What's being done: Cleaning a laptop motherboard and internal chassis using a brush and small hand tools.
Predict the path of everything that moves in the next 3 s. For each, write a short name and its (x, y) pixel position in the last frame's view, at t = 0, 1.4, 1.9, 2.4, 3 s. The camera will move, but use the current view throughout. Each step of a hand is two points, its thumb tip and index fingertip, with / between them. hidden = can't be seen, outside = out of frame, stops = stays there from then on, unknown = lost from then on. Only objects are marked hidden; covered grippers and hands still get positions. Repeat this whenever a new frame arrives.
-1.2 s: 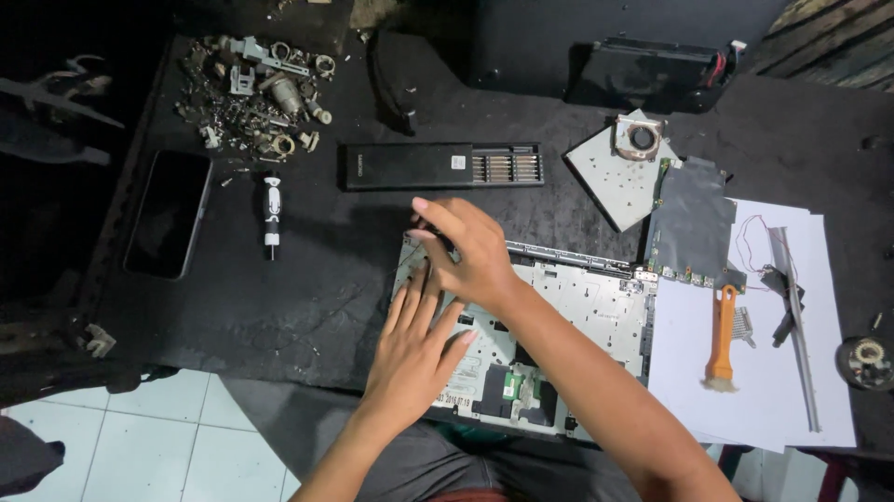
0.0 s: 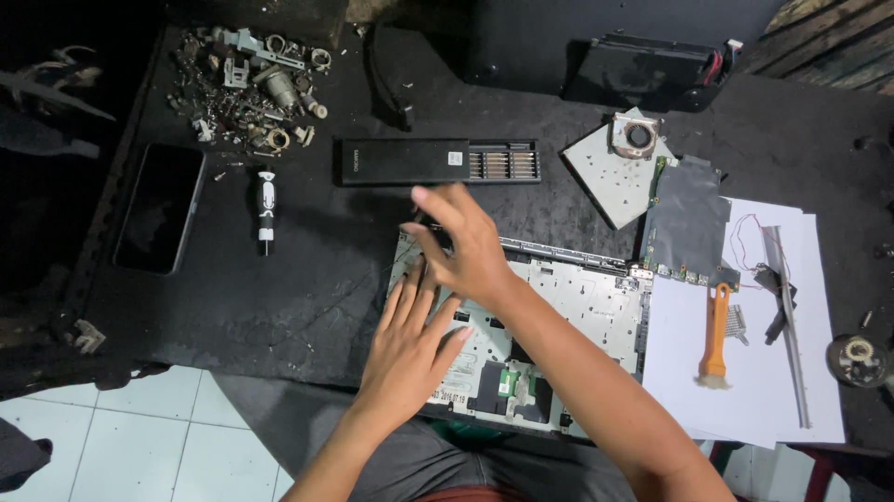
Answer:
slim black precision screwdriver: (420, 213) (818, 425) outside outside (604, 499)
left hand: (469, 331)/(462, 288) (399, 223)/(400, 218) unknown
right hand: (409, 223)/(417, 191) (787, 426)/(893, 404) outside/(618, 481) outside/(602, 447) (608, 498)/(596, 440)

